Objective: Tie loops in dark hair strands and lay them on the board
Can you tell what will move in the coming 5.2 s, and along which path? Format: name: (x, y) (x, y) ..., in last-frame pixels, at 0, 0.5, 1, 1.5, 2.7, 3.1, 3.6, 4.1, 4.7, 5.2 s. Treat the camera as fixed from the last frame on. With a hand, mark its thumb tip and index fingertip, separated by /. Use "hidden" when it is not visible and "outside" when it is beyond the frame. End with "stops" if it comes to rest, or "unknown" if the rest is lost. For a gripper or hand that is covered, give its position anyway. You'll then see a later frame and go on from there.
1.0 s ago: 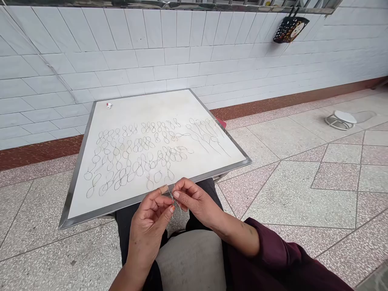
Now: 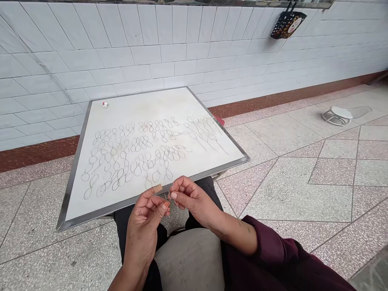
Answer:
thin hair strand: (170, 201) (169, 199) (168, 199) (170, 206) (166, 204) (164, 216) (168, 227) (173, 231) (175, 233) (179, 235)
left hand: (166, 201)/(161, 188) (168, 201)/(162, 189) (166, 199)/(163, 188) (167, 201)/(162, 189) (165, 205)/(163, 191) (163, 220)/(166, 200) (169, 228)/(174, 208) (172, 233)/(177, 210) (173, 242)/(182, 219) (168, 251)/(182, 225)
right hand: (170, 194)/(174, 193) (169, 195)/(171, 194) (169, 194)/(171, 193) (169, 199)/(170, 197) (169, 200)/(171, 201) (187, 196)/(179, 198) (190, 200)/(182, 202) (183, 215)/(174, 216) (184, 226)/(180, 232) (191, 226)/(189, 230)

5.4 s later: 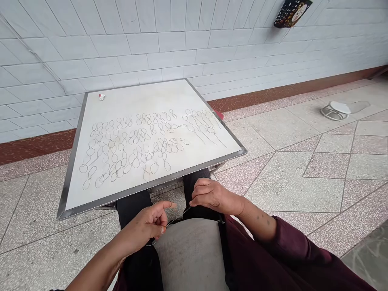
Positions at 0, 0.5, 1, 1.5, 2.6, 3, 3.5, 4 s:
thin hair strand: (179, 218) (163, 223) (164, 226) (166, 224) (158, 193) (165, 188) (163, 195) (167, 191)
left hand: (165, 232)/(179, 208) (162, 226)/(167, 202) (169, 226)/(169, 198) (160, 236)/(171, 205) (135, 182)/(132, 169) (161, 188)/(155, 180) (158, 189)/(154, 181) (166, 193)/(161, 179)
right hand: (193, 205)/(191, 208) (205, 184)/(198, 187) (169, 221)/(167, 223) (177, 217)/(174, 216) (181, 195)/(175, 196) (173, 191)/(167, 189) (167, 198)/(165, 195) (166, 185)/(167, 184)

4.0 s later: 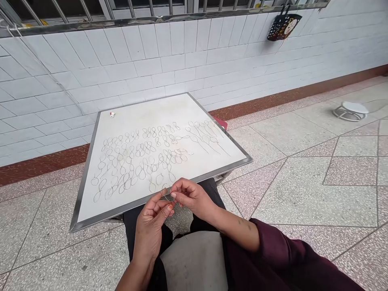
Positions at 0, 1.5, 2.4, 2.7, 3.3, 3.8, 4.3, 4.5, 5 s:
thin hair strand: (171, 201) (170, 206) (168, 221) (167, 222) (166, 225) (168, 221) (168, 218) (170, 221) (165, 213)
left hand: (171, 204)/(166, 190) (170, 205)/(160, 188) (168, 205)/(160, 189) (165, 204)/(156, 188) (165, 206)/(157, 193) (166, 208)/(157, 193) (165, 208)/(158, 193) (165, 207)/(158, 192) (162, 208)/(154, 192)
right hand: (169, 196)/(171, 195) (169, 203)/(168, 205) (166, 196)/(159, 192) (169, 188)/(166, 190) (166, 197)/(163, 200) (166, 192)/(161, 203) (166, 194)/(162, 198) (165, 194)/(160, 198) (161, 202)/(158, 197)

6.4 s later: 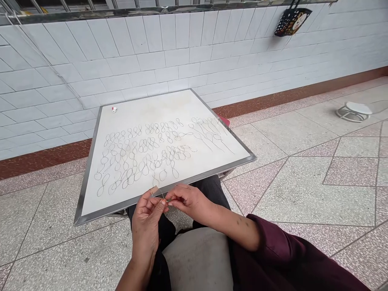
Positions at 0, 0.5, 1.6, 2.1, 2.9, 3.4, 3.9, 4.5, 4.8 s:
thin hair strand: (166, 200) (160, 198) (169, 189) (164, 194) (171, 191) (172, 191) (172, 192) (172, 190) (172, 189)
left hand: (165, 198)/(155, 189) (159, 197)/(146, 187) (154, 184)/(142, 175) (159, 188)/(148, 177) (166, 186)/(157, 178) (167, 188)/(159, 178) (166, 186)/(160, 178) (166, 186)/(155, 178) (166, 186)/(155, 178)
right hand: (169, 204)/(167, 203) (166, 203)/(168, 205) (186, 182)/(183, 187) (168, 199)/(165, 204) (177, 192)/(173, 193) (177, 192)/(173, 194) (176, 195)/(172, 197) (179, 191)/(175, 193) (178, 192)/(175, 194)

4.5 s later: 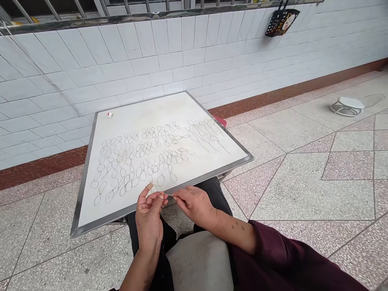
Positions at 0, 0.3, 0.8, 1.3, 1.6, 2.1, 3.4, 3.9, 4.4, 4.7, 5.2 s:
left hand: (163, 193)/(152, 184) (163, 193)/(153, 185) (163, 195)/(153, 187) (164, 196)/(155, 188) (165, 196)/(156, 188) (168, 197)/(158, 189) (167, 197)/(156, 183) (168, 198)/(161, 186) (167, 200)/(160, 188) (166, 201)/(158, 187) (171, 202)/(162, 188)
right hand: (176, 196)/(173, 199) (176, 197)/(173, 200) (170, 201)/(167, 201) (171, 201)/(169, 200) (169, 201)/(170, 203) (169, 200)/(172, 202) (172, 196)/(175, 200) (170, 199)/(172, 203) (169, 203)/(172, 205) (170, 205)/(171, 199) (172, 196)/(176, 199)

